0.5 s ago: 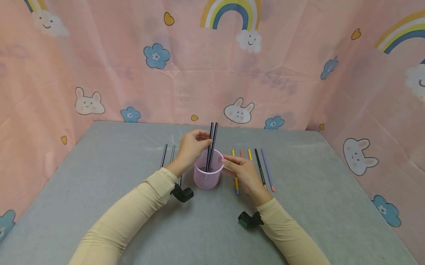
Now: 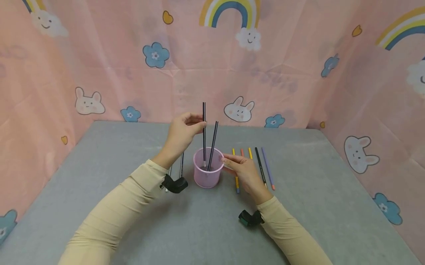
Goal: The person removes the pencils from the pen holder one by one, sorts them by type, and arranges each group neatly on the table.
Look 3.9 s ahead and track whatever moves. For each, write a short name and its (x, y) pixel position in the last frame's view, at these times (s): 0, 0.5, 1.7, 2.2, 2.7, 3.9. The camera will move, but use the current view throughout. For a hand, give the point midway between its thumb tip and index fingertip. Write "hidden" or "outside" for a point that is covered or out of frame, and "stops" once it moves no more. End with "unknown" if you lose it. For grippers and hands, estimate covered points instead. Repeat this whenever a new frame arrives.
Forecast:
dark striped pencil with white eraser: (205, 134) (185, 126) (154, 160) (154, 162) (153, 165) hidden
left hand: (212, 121) (191, 111) (164, 143) (164, 146) (163, 150) (192, 137)

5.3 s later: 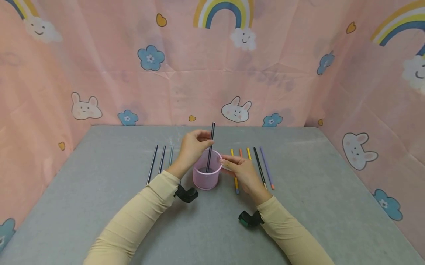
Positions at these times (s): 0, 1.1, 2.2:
dark striped pencil with white eraser: (211, 147) (171, 131) (144, 158)
left hand: (219, 138) (178, 117) (155, 144)

